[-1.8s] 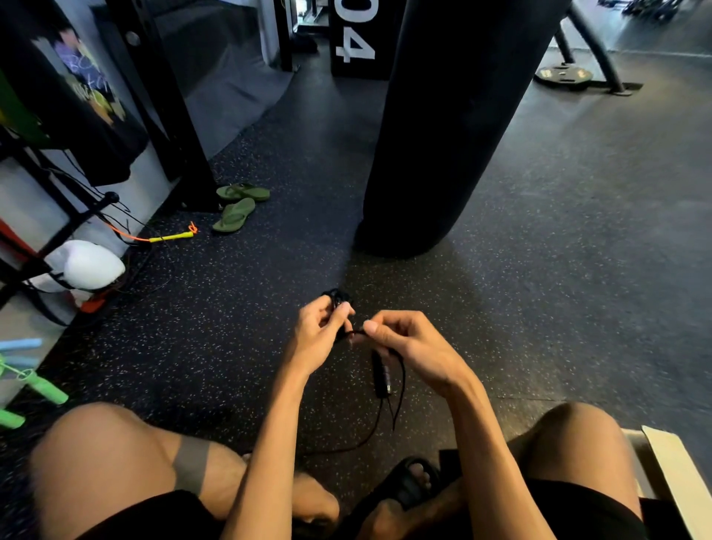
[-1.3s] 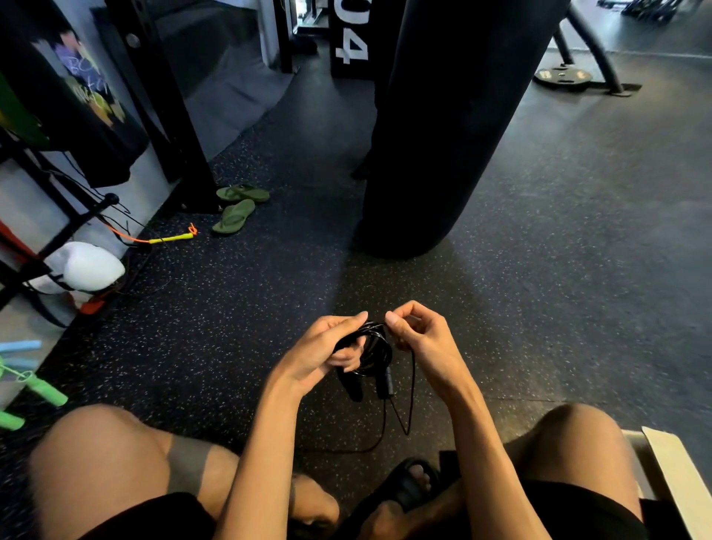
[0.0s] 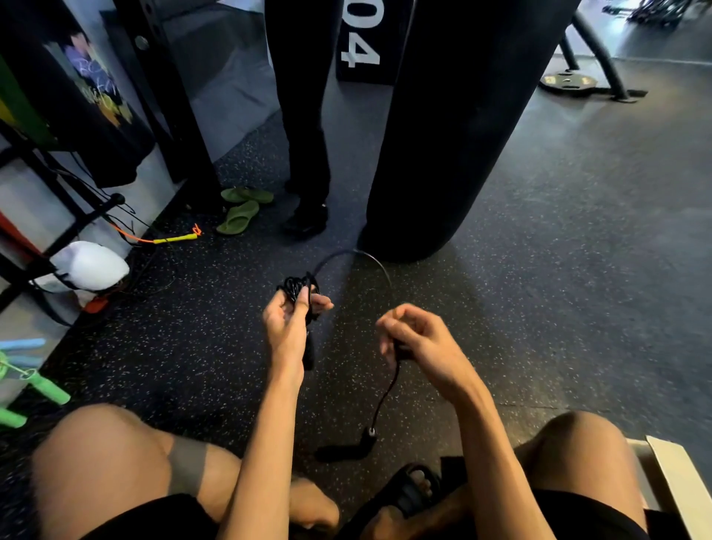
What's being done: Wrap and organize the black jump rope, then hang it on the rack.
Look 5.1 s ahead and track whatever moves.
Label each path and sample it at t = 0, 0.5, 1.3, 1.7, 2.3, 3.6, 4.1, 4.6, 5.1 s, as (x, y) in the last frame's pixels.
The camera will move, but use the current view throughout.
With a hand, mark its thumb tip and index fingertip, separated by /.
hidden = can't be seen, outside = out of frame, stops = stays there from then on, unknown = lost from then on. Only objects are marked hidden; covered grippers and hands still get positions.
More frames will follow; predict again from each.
black jump rope: (317, 306) (334, 325) (355, 371) (345, 351) (343, 340) (331, 357) (332, 366) (330, 349) (341, 387)
left hand: (303, 289)/(311, 290) (314, 296)/(327, 299) (367, 330)/(367, 353) (308, 304)/(320, 314) (272, 296)/(279, 299) (264, 305)/(276, 301) (271, 307)/(282, 304) (289, 314)/(303, 321) (321, 310)/(328, 326)
right hand: (384, 321)/(383, 328) (388, 343)/(389, 340) (362, 321)/(349, 302) (385, 313)/(390, 313) (400, 359)/(410, 358) (436, 340)/(434, 338) (347, 351)/(345, 359) (396, 312)/(389, 317) (335, 327)/(338, 331)

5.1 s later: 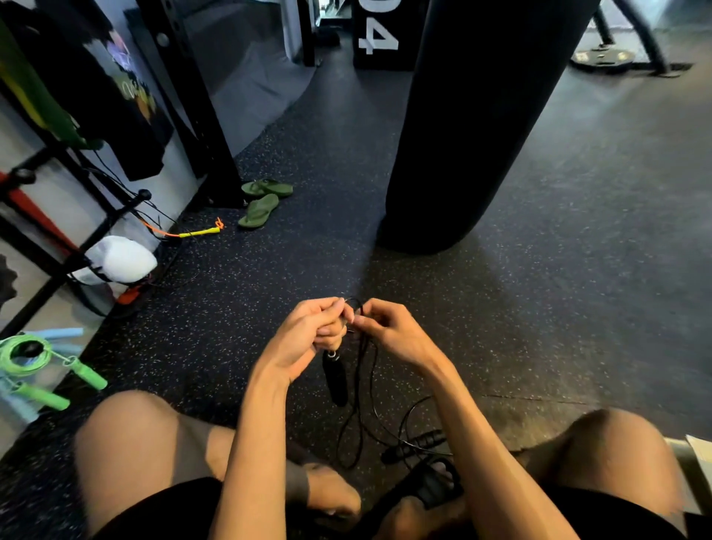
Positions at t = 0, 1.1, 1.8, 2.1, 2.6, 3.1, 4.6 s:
black jump rope: (362, 379) (373, 393) (378, 384) (383, 382) (381, 379) (369, 379) (374, 366)
left hand: (342, 301)/(348, 318) (325, 297)/(335, 312) (301, 287)/(319, 285) (341, 313)/(356, 324) (332, 288)/(326, 314) (307, 280)/(323, 273) (319, 290)/(333, 288)
right hand: (355, 318)/(358, 322) (353, 331)/(358, 301) (360, 353)/(363, 359) (363, 312)/(366, 323) (373, 309)/(386, 330) (370, 356)/(374, 357) (377, 368)/(381, 368)

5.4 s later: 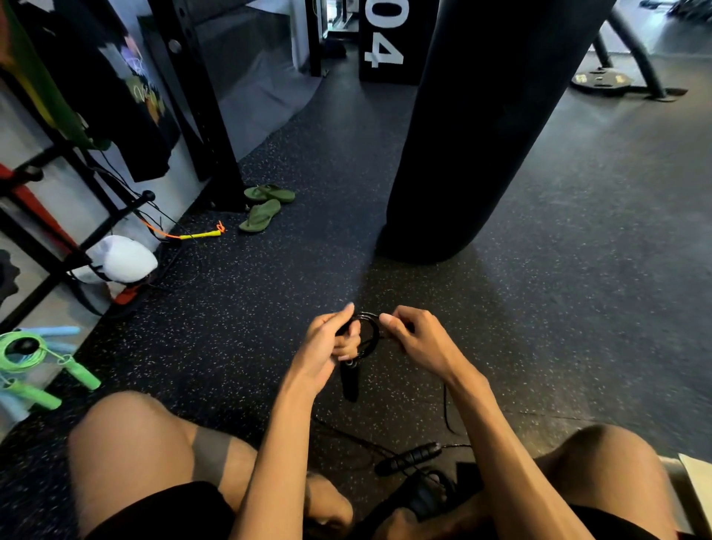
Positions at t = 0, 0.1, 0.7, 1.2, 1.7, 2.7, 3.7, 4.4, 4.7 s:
black jump rope: (365, 351) (358, 351) (352, 390) (353, 370) (342, 356) (350, 357) (370, 359) (371, 369) (373, 392)
left hand: (350, 303)/(352, 332) (329, 294)/(340, 313) (288, 293)/(304, 297) (322, 293)/(333, 303) (316, 301)/(321, 317) (306, 292)/(326, 290) (350, 311)/(348, 328) (352, 313)/(351, 325) (360, 340)/(361, 351)
right hand: (380, 316)/(392, 337) (384, 327)/(393, 345) (376, 385)/(377, 383) (355, 353)/(356, 355) (351, 336)/(356, 310) (362, 373)/(371, 371) (379, 315)/(395, 334) (372, 366)/(374, 382) (381, 326)/(383, 346)

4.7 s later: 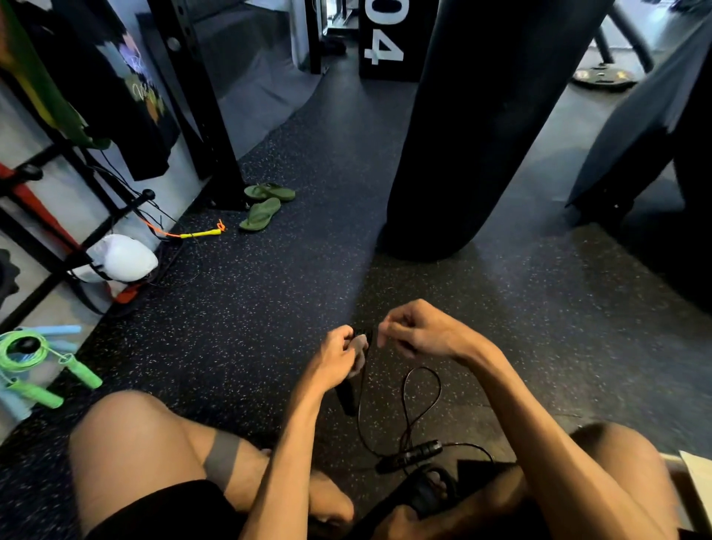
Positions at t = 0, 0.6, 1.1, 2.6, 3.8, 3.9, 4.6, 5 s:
black jump rope: (373, 390) (348, 345) (356, 356) (367, 369) (378, 366) (377, 366) (351, 328) (367, 353)
left hand: (360, 338)/(361, 350) (331, 303)/(335, 309) (347, 321)/(345, 328) (366, 333)/(369, 353) (374, 333)/(372, 355) (377, 332)/(375, 356) (326, 299)/(342, 303) (367, 325)/(365, 344)
right hand: (381, 324)/(383, 344) (362, 350)/(363, 352) (367, 361)/(366, 367) (375, 347)/(381, 355) (384, 344)/(392, 363) (390, 326)/(395, 344) (388, 378)/(394, 379) (376, 363)/(375, 366)

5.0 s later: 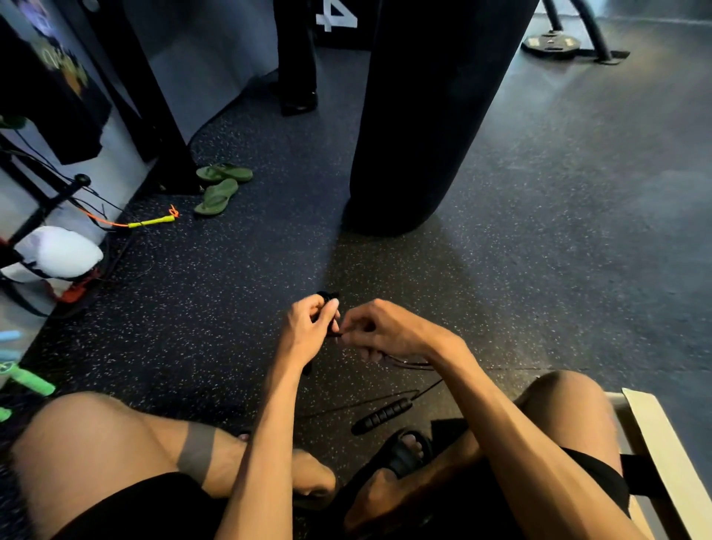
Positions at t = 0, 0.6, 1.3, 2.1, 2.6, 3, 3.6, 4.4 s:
black jump rope: (334, 328) (371, 286) (360, 75) (374, 52) (428, 9) (403, 31) (377, 151) (376, 77)
left hand: (332, 301)/(332, 319) (358, 240)/(351, 272) (314, 7)/(340, 35) outside/(394, 32) outside outside (394, 104)/(379, 134) (349, 16)/(373, 28)
right hand: (343, 336)/(343, 340) (368, 250)/(384, 266) (413, 120)/(389, 145) (386, 4)/(396, 49) outside (421, 128)/(425, 128) (397, 105)/(403, 121) (396, 157)/(401, 160)

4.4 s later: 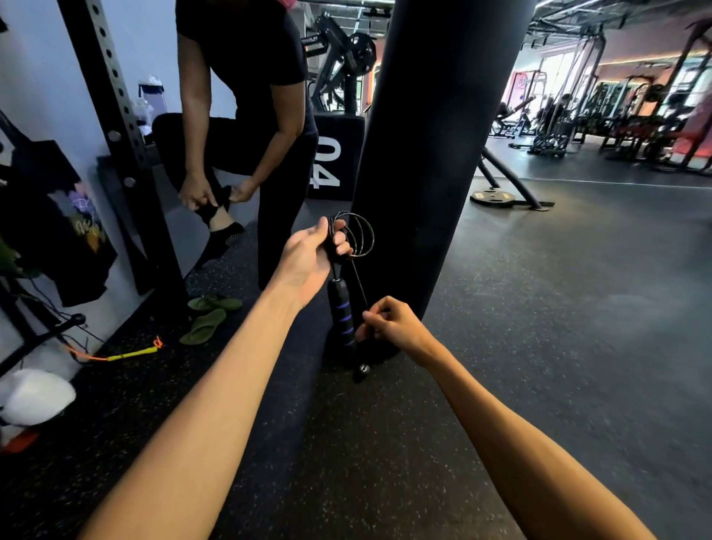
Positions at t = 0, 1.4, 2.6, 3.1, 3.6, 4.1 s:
black jump rope: (348, 256) (352, 300) (279, 365) (178, 382) (19, 473) outside
left hand: (328, 222)/(345, 230) (329, 262)/(346, 278) (275, 330)/(276, 347) (154, 349)/(158, 369) outside outside
right hand: (367, 310)/(372, 313) (356, 316)/(359, 321) (281, 330)/(280, 341) (176, 364)/(173, 362) (24, 448)/(13, 447) outside

